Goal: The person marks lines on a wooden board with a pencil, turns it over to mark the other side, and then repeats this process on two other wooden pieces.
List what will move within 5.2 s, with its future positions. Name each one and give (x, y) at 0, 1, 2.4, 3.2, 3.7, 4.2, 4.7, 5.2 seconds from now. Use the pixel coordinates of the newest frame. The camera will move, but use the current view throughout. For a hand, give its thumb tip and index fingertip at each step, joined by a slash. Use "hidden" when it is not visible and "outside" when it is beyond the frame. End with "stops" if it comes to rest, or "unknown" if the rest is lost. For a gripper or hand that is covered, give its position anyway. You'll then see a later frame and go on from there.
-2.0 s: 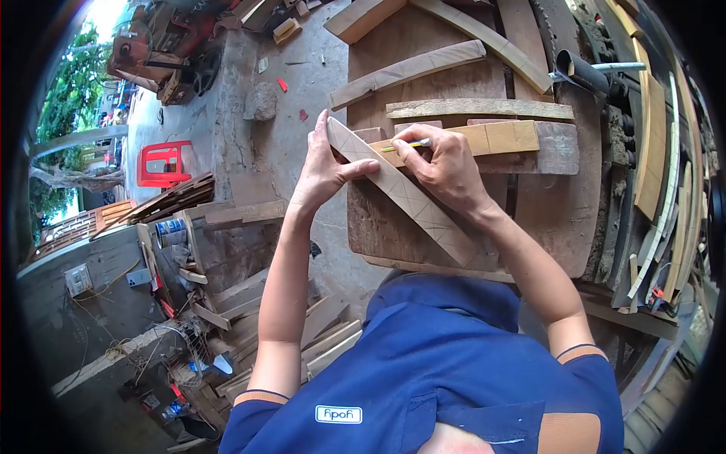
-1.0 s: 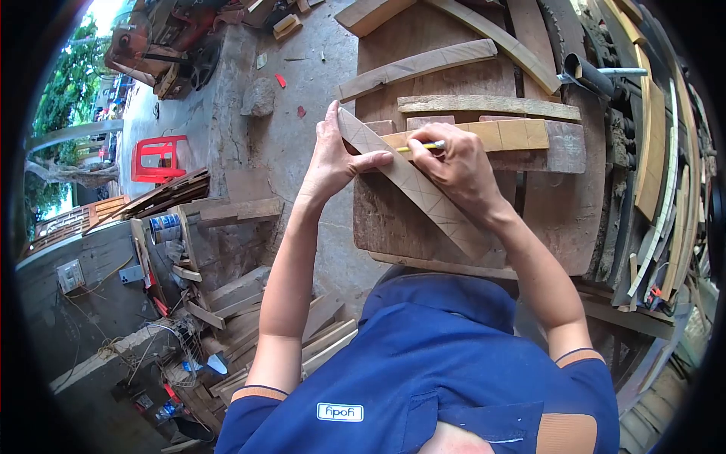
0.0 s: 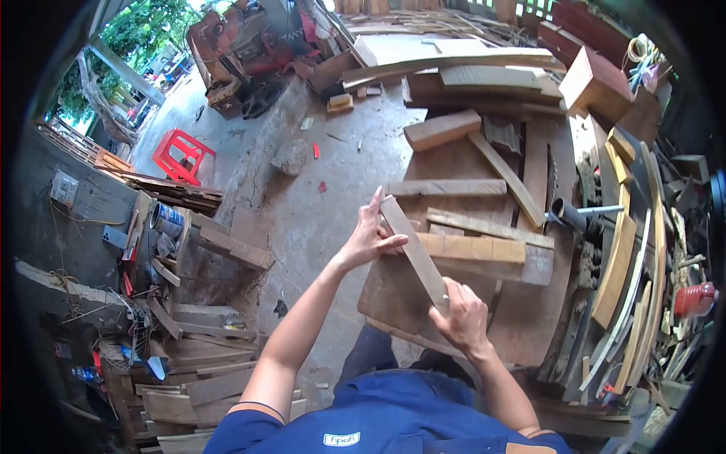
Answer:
pale curved wooden board with pencil crosses: (416, 254) (279, 157) (325, 37) hidden hidden (329, 55) (314, 128) (277, 217)
left hand: (404, 241)/(373, 189) (258, 225)/(262, 218) (249, 78)/(242, 79) unknown
right hand: (432, 308)/(443, 279) (267, 184)/(284, 182) (320, 40)/(319, 43) unknown

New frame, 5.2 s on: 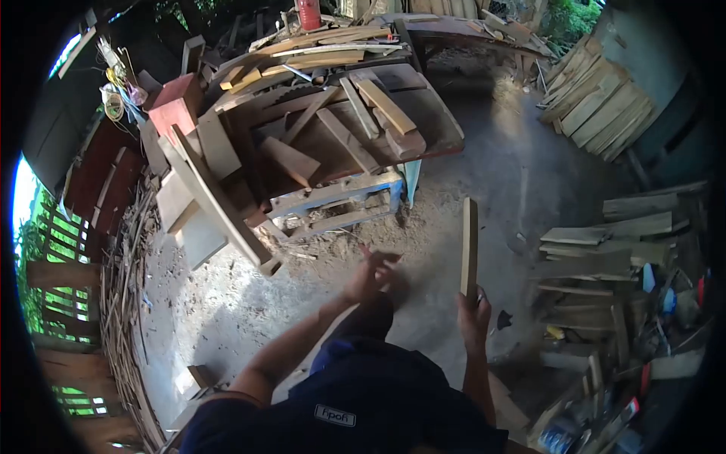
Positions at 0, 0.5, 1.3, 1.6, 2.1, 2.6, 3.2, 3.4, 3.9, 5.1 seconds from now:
pale curved wooden board with pencil crosses: (470, 254) (492, 130) (428, 79) (408, 78) (380, 84) (396, 108) (423, 115) (422, 123) (412, 114) (395, 119)
yellow pencil: hidden hidden (456, 78) (438, 73) (424, 78) (410, 84) (425, 92) (392, 85) (387, 79) (365, 74)
left hand: (396, 264)/(398, 245) (416, 118)/(375, 106) (416, 137)/(395, 129) (414, 136)/(390, 128) (414, 138)/(392, 132) (414, 119)/(401, 137) (426, 143)/(420, 156) (433, 148)/(427, 156) (439, 153)/(432, 161) (425, 148)/(420, 159)
right hand: (461, 288)/(468, 280) (495, 158)/(500, 156) (453, 86)/(441, 84) (436, 82)/(422, 79) (414, 83)/(399, 78) (414, 91)/(397, 89) (426, 97)/(412, 98) (401, 93)/(380, 91) (386, 83)/(377, 86) (365, 85)/(354, 91)

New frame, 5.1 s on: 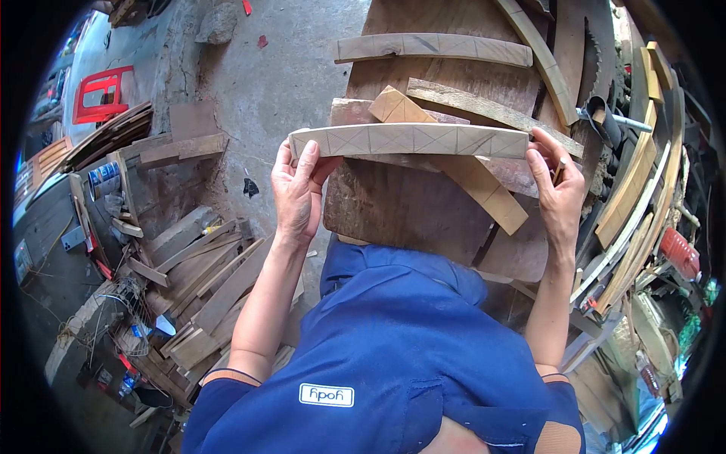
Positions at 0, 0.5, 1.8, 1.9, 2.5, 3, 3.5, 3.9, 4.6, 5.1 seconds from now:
pale curved wooden board with pencil crosses: (411, 138) (415, 128) (409, 142) (407, 143) (407, 143) (407, 143) (405, 143) (397, 147) (402, 144) (403, 143)
yellow pencil: (557, 173) (560, 165) (549, 156) (547, 157) (545, 154) (543, 154) (550, 108) (425, 98) (383, 110) (412, 111)
left hand: (311, 144)/(310, 132) (319, 137)/(312, 119) (317, 165)/(311, 146) (318, 165)/(312, 146) (326, 160)/(318, 145) (330, 158)/(324, 149) stops
right hand: (533, 152)/(537, 128) (524, 147)/(537, 127) (518, 137)/(524, 118) (517, 138)/(523, 119) (515, 138)/(522, 119) (515, 139)/(526, 122) (601, 97)/(553, 59) (432, 70)/(407, 92) (355, 112)/(363, 109) (388, 108)/(389, 109)

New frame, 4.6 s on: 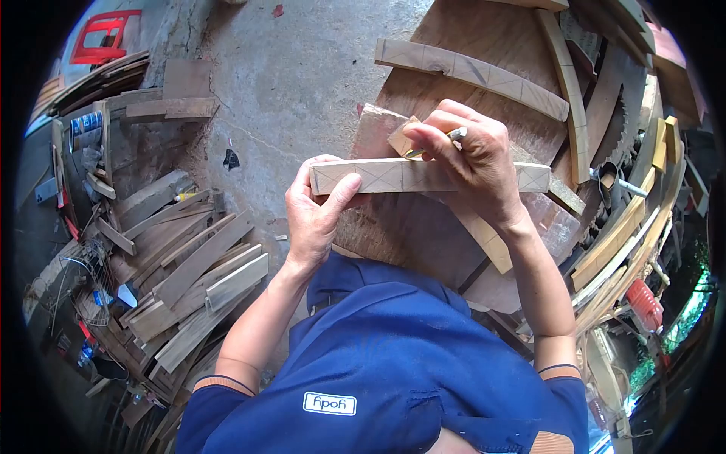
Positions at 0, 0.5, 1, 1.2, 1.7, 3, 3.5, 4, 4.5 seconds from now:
yellow pencil: (434, 144) (462, 153) (500, 156) (526, 195) (508, 213) (502, 221) (503, 222) (507, 214) (507, 213)
left hand: (355, 176)/(346, 162) (354, 173)/(347, 160) (351, 170)/(344, 157) (340, 165)/(336, 150) (339, 157)/(336, 142) (340, 151)/(326, 131) stops
right hand: (406, 138)/(410, 133) (439, 142)/(435, 141) (473, 146)/(482, 141) (491, 188)/(510, 152) (489, 207)/(503, 166) (481, 211)/(496, 173) (481, 212)/(496, 174) (488, 207)/(500, 165) (487, 207)/(498, 167)

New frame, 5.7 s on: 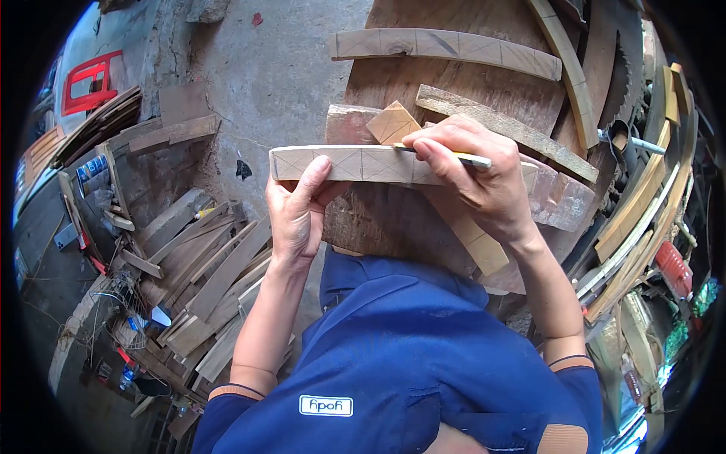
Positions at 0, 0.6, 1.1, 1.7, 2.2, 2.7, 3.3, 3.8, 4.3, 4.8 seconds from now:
pale curved wooden board with pencil crosses: (403, 165) (403, 166) (404, 166) (406, 165) (424, 200) (561, 193) (504, 197) (400, 206) (402, 203) (406, 206)
yellow pencil: (442, 154) (427, 137) (474, 144) (535, 155) (521, 218) (563, 292) (531, 278) (466, 254) (459, 251) (456, 252)
orange-brown wooden block with pencil lines: (444, 192) (444, 192) (444, 192) (444, 192) (444, 192) (457, 182) (452, 145) stops
left hand: (321, 160)/(317, 148) (320, 160)/(317, 148) (322, 160)/(315, 149) (321, 161)/(316, 150) (323, 213)/(292, 141) (429, 205)/(472, 184) (317, 172)/(311, 118) (360, 190)/(312, 107) (363, 178)/(327, 96) (370, 181)/(328, 94)
right hand: (419, 147)/(418, 139) (397, 135)/(399, 131) (443, 138)/(447, 138) (501, 153)/(495, 141) (496, 233)/(511, 202) (542, 278)/(572, 271) (506, 272)/(534, 261) (436, 260)/(461, 242) (431, 259)/(456, 239) (427, 264)/(455, 241)

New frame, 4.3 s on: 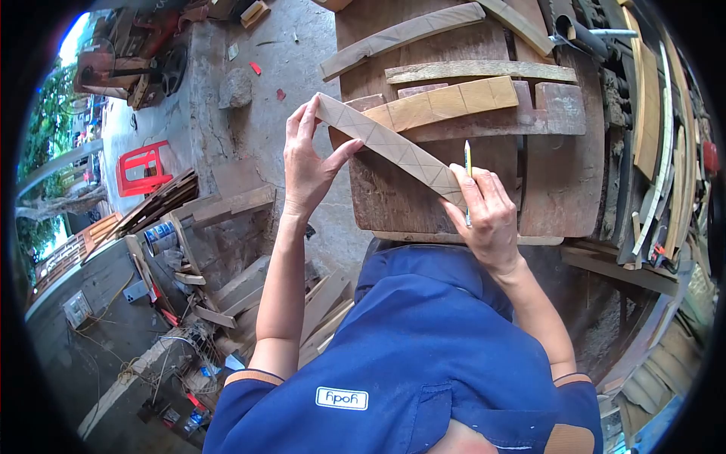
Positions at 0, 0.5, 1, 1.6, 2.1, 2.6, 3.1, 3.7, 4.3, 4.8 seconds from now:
yellow pencil: (468, 182) (466, 183) (466, 181) (434, 127) (397, 121) (386, 115) (435, 143) (401, 120) (437, 145) (438, 136)
left hand: (363, 144)/(317, 95) (369, 145)/(319, 95) (385, 152)/(317, 95) stops
right hand: (451, 204)/(456, 166) (448, 208)/(455, 167) (446, 210)/(455, 164) (416, 114)/(409, 121) (381, 126)/(374, 110) (374, 118)/(369, 108) (424, 147)/(421, 139) (391, 121)/(390, 114) (426, 143)/(423, 136) (426, 132)/(422, 128)

